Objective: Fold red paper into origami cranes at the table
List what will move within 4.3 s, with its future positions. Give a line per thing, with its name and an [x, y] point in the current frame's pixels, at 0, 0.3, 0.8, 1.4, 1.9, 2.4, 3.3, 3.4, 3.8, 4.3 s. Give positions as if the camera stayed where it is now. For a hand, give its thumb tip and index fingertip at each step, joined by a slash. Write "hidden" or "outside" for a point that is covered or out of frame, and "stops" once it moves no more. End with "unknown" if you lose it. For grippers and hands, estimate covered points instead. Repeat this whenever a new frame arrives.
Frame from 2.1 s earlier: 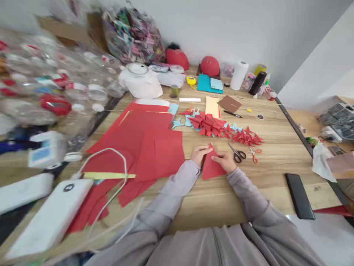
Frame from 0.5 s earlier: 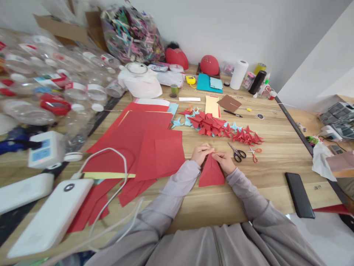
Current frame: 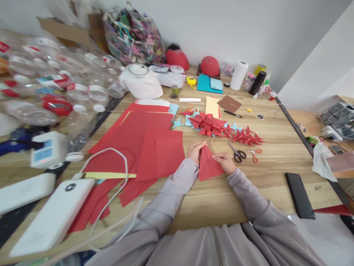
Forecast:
small folded red paper: [209, 165] [209, 159] [213, 151] [218, 161] [222, 158] [218, 152] [213, 152] stops
left hand: [207, 142]/[206, 145] [201, 137]/[201, 141] [209, 144]/[208, 144] [217, 155]/[216, 158] [215, 152]/[209, 158] [213, 153]/[217, 155] [209, 161]/[209, 161] [208, 158]/[208, 160] stops
right hand: [212, 156]/[214, 163] [216, 153]/[216, 158] [223, 148]/[220, 150] [223, 148]/[222, 151] [231, 145]/[230, 147] [220, 158]/[216, 156] [218, 160]/[217, 161] [218, 157]/[218, 160] stops

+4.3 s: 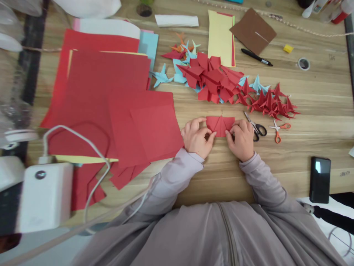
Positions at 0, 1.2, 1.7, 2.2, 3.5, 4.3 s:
left hand: [216, 132]/[210, 137] [215, 135]/[219, 125] [214, 135]/[219, 125] [214, 136]/[221, 124] [215, 132]/[224, 123] [218, 135]/[227, 123]
right hand: [227, 132]/[230, 135] [226, 132]/[223, 122] [227, 133]/[223, 122] [226, 133]/[223, 122] [231, 136]/[226, 126] [221, 146]/[222, 134]

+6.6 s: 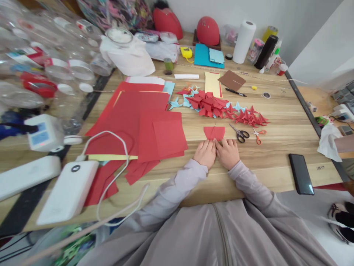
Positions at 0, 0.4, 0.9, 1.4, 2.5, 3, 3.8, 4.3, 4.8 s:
left hand: [214, 149]/[215, 141] [214, 150]/[215, 141] [210, 150]/[212, 142] [212, 148]/[215, 141] [214, 140]/[214, 137] stops
right hand: [215, 149]/[214, 139] [216, 148]/[214, 140] [214, 150]/[214, 140] [216, 149]/[217, 140] [217, 138]/[215, 137] stops

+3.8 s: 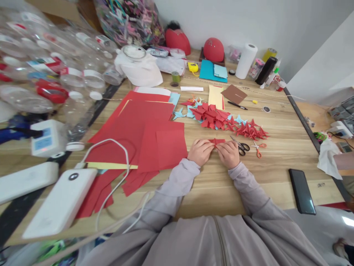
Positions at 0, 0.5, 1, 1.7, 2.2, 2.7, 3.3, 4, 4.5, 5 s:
left hand: [212, 149]/[217, 148] [212, 150]/[216, 150] [213, 151]/[217, 152] [209, 149]/[214, 150] [212, 150]/[216, 151] [208, 139]/[205, 140] [210, 143]/[210, 139] [214, 144]/[211, 142] [213, 142]/[211, 141] [212, 142]/[210, 143]
right hand: [218, 149]/[216, 148] [218, 149]/[215, 149] [217, 150]/[215, 151] [220, 150]/[218, 149] [217, 150]/[215, 151] [221, 145]/[222, 139] [222, 144]/[222, 144] [227, 142]/[223, 145] [218, 145]/[219, 148] [218, 146]/[218, 148]

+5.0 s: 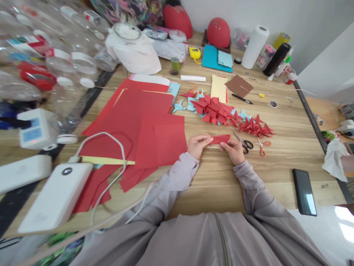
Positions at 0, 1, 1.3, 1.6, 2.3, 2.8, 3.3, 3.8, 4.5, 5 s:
small folded red paper: [220, 140] [220, 141] [221, 143] [220, 148] [219, 149] [220, 149] [220, 149] [220, 147] [218, 142] [217, 142]
left hand: [214, 139]/[212, 139] [214, 139]/[214, 138] [216, 141]/[216, 141] [219, 145]/[220, 146] [219, 146]/[219, 145] [219, 144]/[218, 146] [219, 145]/[218, 145] [218, 142]/[216, 143] [214, 138]/[212, 138] [218, 144]/[215, 138]

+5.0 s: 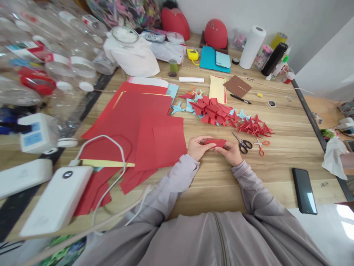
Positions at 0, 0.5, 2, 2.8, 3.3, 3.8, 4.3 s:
left hand: [217, 144]/[214, 138] [212, 138]/[213, 142] [212, 139]/[209, 137] [212, 138]/[209, 137] [217, 144]/[214, 141] [213, 139]/[213, 141] [217, 143]/[215, 144]
right hand: [215, 148]/[213, 146] [215, 148]/[213, 145] [217, 147]/[218, 148] [214, 150]/[216, 153] [218, 145]/[218, 150] [218, 144]/[218, 146] [217, 147]/[216, 146]

